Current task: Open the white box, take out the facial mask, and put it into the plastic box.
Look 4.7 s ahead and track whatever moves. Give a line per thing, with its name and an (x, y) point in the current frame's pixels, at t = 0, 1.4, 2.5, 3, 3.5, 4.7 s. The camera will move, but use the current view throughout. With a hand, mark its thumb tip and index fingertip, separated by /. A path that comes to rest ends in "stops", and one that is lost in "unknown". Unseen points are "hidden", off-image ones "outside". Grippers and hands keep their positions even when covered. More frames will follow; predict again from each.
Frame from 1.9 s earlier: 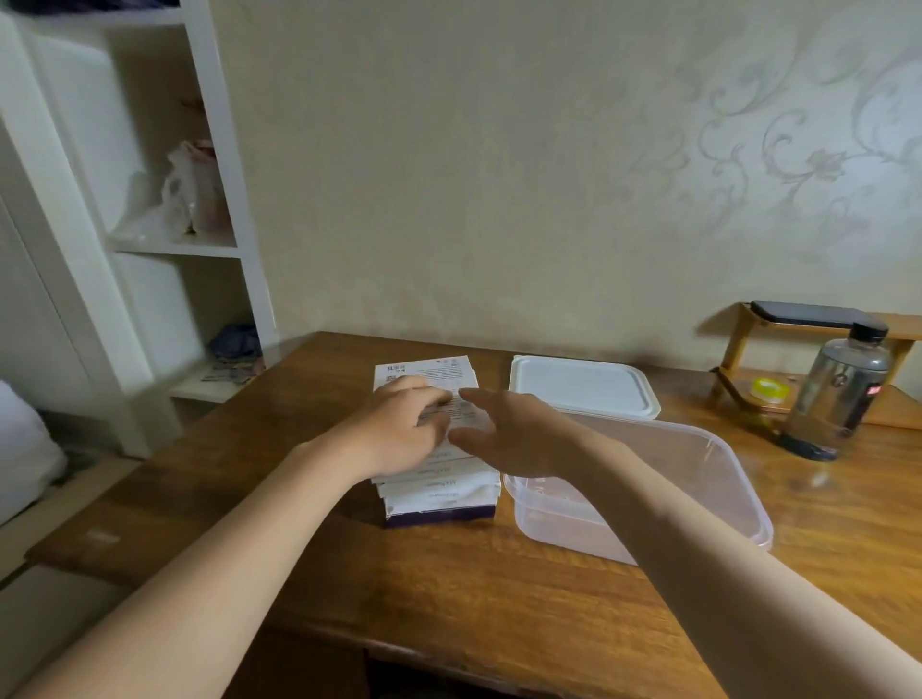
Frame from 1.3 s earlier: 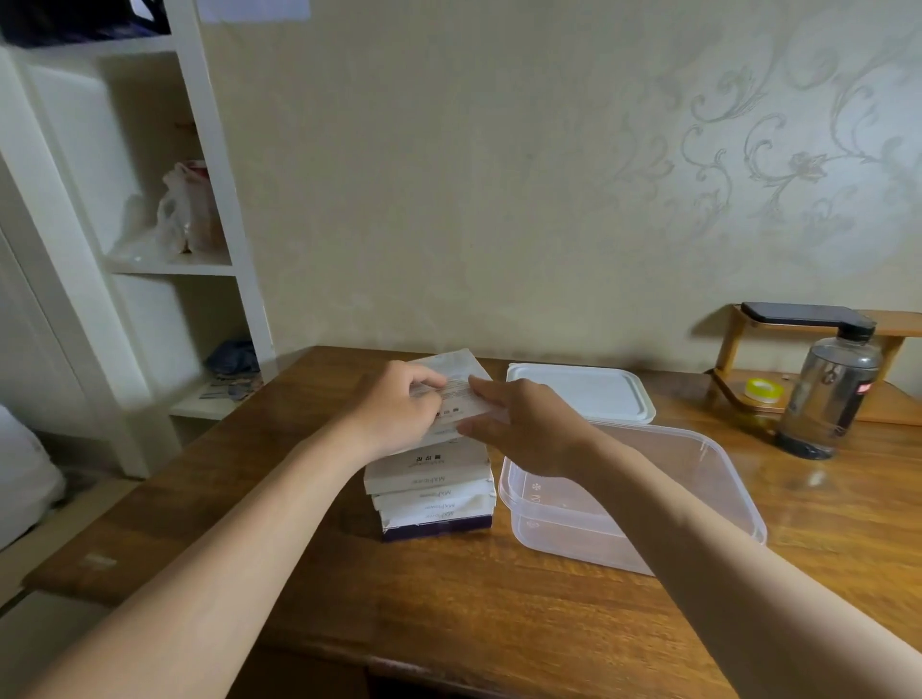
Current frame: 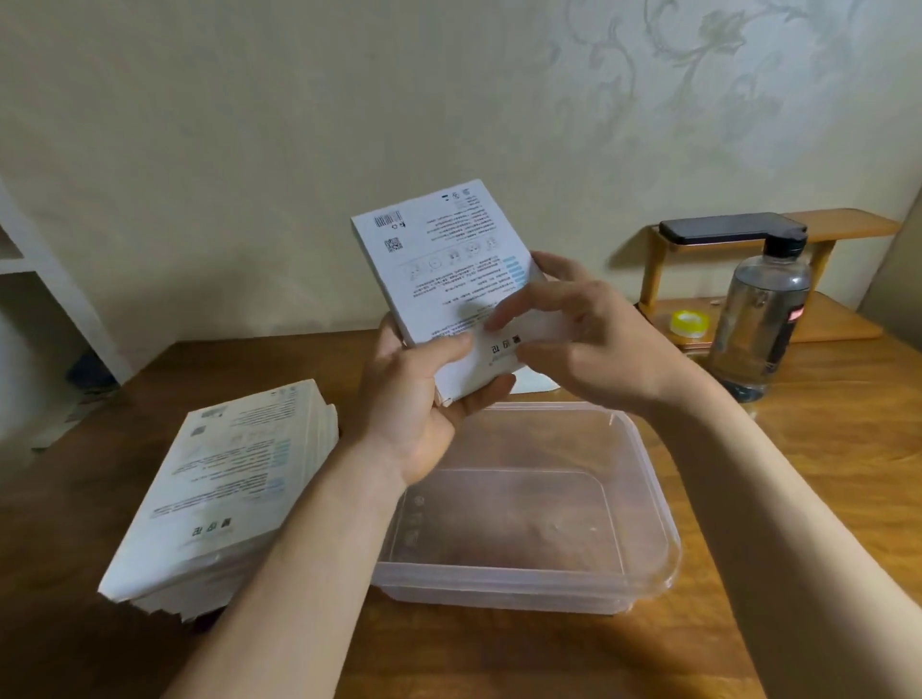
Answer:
white facial mask box: (454, 285) (412, 289) (425, 313) (437, 319) (400, 306) (380, 312)
clear plastic container: (519, 512) (504, 452) (459, 419) stops
left hand: (473, 341)/(454, 284) (455, 322)/(415, 292) (452, 349)/(429, 308) (458, 355)/(439, 311) (425, 328)/(397, 295) (421, 343)/(389, 300)
right hand: (534, 352)/(488, 327) (495, 355)/(490, 316) (482, 362)/(467, 350) (484, 355)/(478, 356) (510, 354)/(503, 359) (457, 338)/(458, 352)

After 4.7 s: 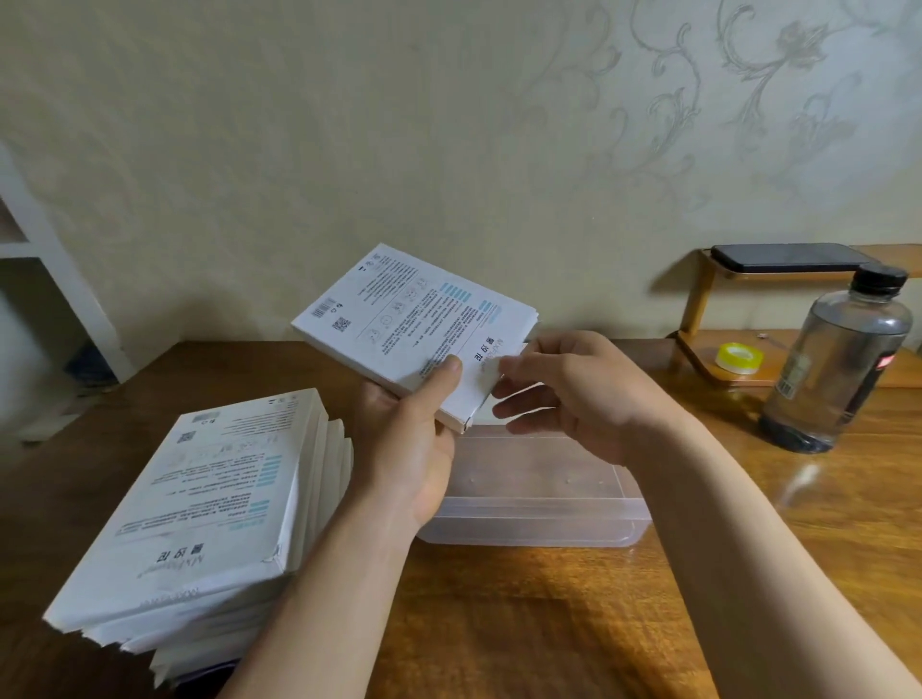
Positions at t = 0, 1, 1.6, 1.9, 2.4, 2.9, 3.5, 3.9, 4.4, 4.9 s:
white facial mask box: (415, 329) (429, 339) (429, 339) (423, 333) (425, 328) (421, 339) (416, 347) (405, 327) (386, 326) (358, 305)
white facial mask sachet: hidden hidden hidden hidden (530, 309) (556, 324) (591, 309) (598, 363) (496, 460) (483, 484)
left hand: (460, 368)/(425, 316) (418, 345)/(440, 332) (443, 360)/(446, 328) (457, 363)/(451, 321) (468, 365)/(452, 315) (456, 362)/(446, 333) (444, 354)/(435, 336) (439, 349)/(435, 320) (429, 350)/(419, 323) (420, 352)/(386, 320)
right hand: (501, 365)/(499, 379) (525, 383)/(509, 359) (520, 342)/(517, 350) (512, 342)/(502, 353) (503, 348)/(523, 353) (575, 308)/(588, 314) (649, 299)/(638, 271) (639, 301)/(632, 300) (511, 416)/(491, 370) (514, 487)/(496, 436)

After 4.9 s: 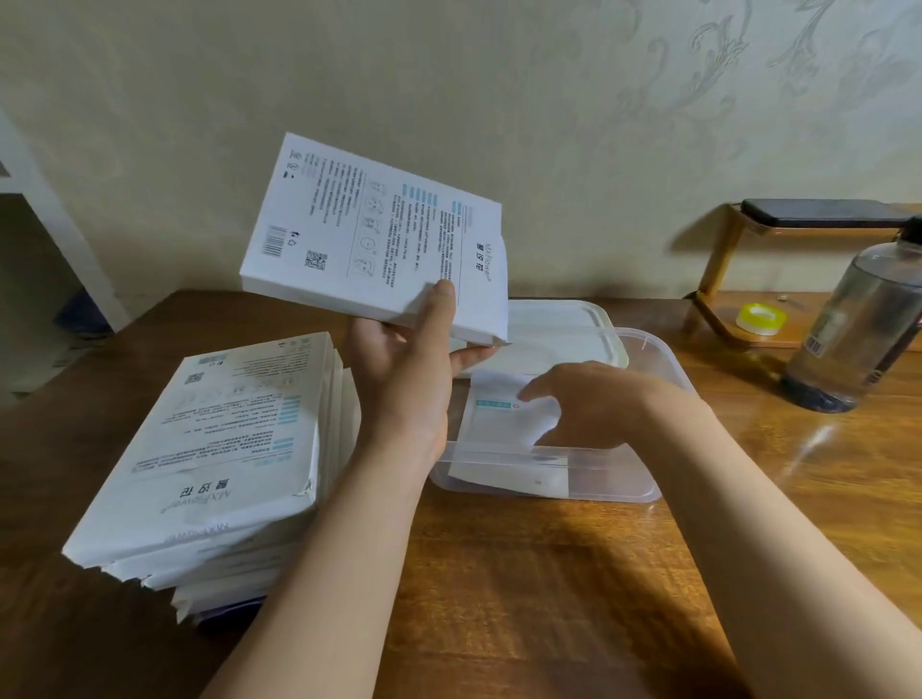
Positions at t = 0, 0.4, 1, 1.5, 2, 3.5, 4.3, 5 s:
white facial mask box: (382, 238) (393, 254) (398, 252) (421, 255) (421, 280) (429, 282) (433, 286) (440, 282)
white facial mask sachet: hidden hidden hidden hidden (563, 266) (603, 446) (603, 452) (611, 441)
left hand: (448, 292)/(411, 257) (457, 295)/(417, 263) (457, 295)/(420, 260) (468, 289)/(435, 246) (454, 289)/(450, 273) (469, 294)/(456, 277) stops
right hand: (535, 439)/(515, 388) (508, 451)/(491, 401) (492, 432)/(476, 394) (562, 265)/(551, 287) (602, 251)/(607, 224) (591, 392)/(589, 360) (577, 468)/(582, 423) (558, 297)/(540, 295)

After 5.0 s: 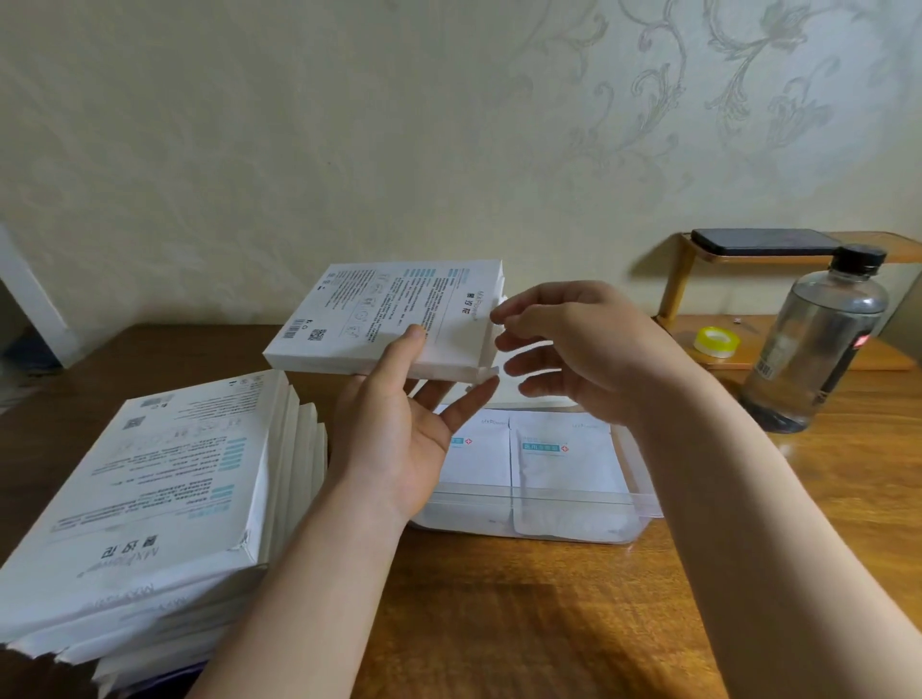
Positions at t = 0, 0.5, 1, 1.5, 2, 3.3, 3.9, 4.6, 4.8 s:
white facial mask box: (393, 317) (401, 316) (392, 314) (389, 322) (377, 323) (370, 323) (377, 323) (381, 317) (388, 316)
white facial mask sachet: hidden hidden hidden (515, 316) (570, 265) (468, 463) stops
left hand: (425, 329)/(411, 308) (435, 332)/(423, 307) (443, 338)/(422, 307) (427, 334)/(417, 317) (416, 332)/(407, 320) (410, 332)/(400, 318) (413, 332)/(405, 318) (421, 330)/(411, 312) (426, 330)/(420, 309)
right hand: (511, 329)/(494, 328) (474, 341)/(460, 334) (503, 358)/(488, 332) (531, 332)/(513, 302) (623, 235)/(643, 246) (488, 519)/(452, 427) (470, 518)/(436, 433) (508, 329)/(491, 320) (504, 364)/(462, 318)

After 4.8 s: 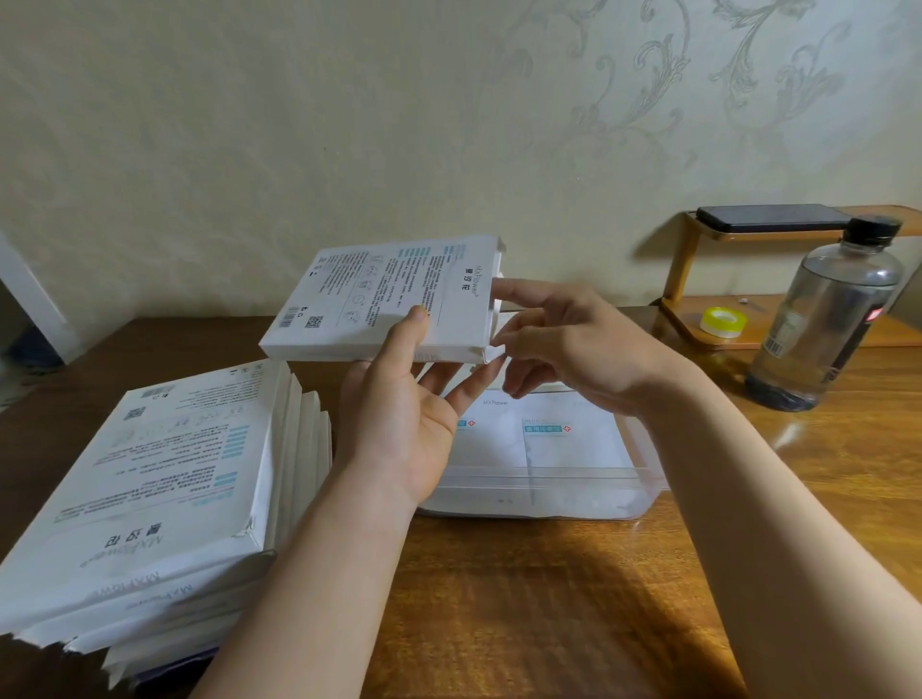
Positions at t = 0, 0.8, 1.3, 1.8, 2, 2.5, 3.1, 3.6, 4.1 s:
white facial mask box: (389, 298) (384, 312) (365, 310) (374, 309) (372, 308) (377, 309) (382, 297) (806, 268) outside
white facial mask sachet: hidden (574, 263) (576, 326) (562, 420) (565, 450) (569, 462) stops
left hand: (429, 312)/(421, 291) (426, 313)/(420, 303) (416, 316)/(404, 300) (427, 315)/(417, 300) (428, 316)/(415, 300) (429, 317)/(411, 301) (430, 307)/(417, 286) (818, 317)/(776, 294) outside/(903, 488)
right hand: (509, 345)/(465, 299) (625, 229)/(639, 236) (601, 262)/(607, 270) (554, 367)/(535, 354) (539, 400)/(521, 355) (548, 462)/(551, 439) (533, 450)/(553, 413) (920, 260)/(865, 279) outside

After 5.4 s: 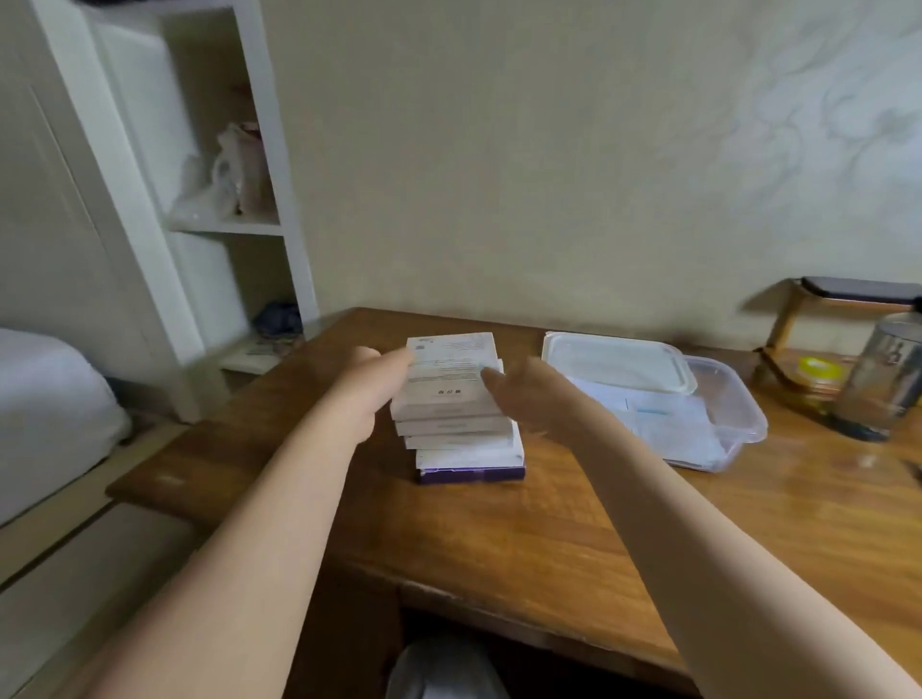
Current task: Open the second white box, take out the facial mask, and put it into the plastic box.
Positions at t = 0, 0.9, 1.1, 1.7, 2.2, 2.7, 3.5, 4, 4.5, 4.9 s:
white facial mask box: (448, 375) (412, 361) (395, 358) (402, 317) (560, 309) (605, 338) (588, 333) (578, 332) (565, 314) (564, 309)
left hand: (412, 355)/(403, 364) (384, 355)/(399, 358) (370, 350)/(382, 353) (376, 308)/(384, 291) (561, 305)/(559, 293) (636, 331)/(609, 314) (613, 324)/(598, 309) (607, 315)/(596, 310) (585, 303)/(585, 296) (586, 300)/(585, 290)
right hand: (486, 367)/(499, 390) (439, 356)/(426, 375) (424, 350)/(411, 370) (441, 315)/(419, 316) (625, 314)/(608, 318) (676, 349)/(663, 355) (628, 341)/(625, 336) (640, 330)/(633, 334) (651, 316)/(648, 320) (658, 319)/(654, 319)

